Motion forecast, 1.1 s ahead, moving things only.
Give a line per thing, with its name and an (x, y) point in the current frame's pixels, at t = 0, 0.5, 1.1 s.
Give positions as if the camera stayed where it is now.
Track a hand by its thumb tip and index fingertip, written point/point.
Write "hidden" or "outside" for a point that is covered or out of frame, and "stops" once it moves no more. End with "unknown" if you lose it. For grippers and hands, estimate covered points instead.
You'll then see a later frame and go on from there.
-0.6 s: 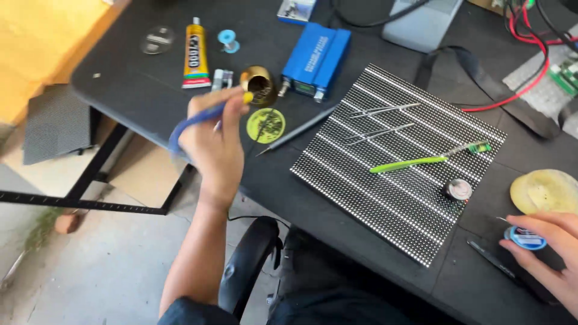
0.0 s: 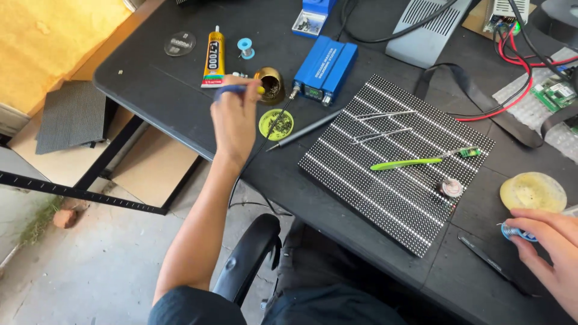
blue and yellow soldering iron: (246, 89) (251, 94) (429, 162)
black tweezers: (489, 261) (489, 261) (532, 238)
left hand: (257, 83)/(255, 88) (258, 86)/(258, 88) (422, 180)/(424, 165)
right hand: (515, 237)/(510, 222) (495, 269)/(503, 243) (538, 240)/(526, 235)

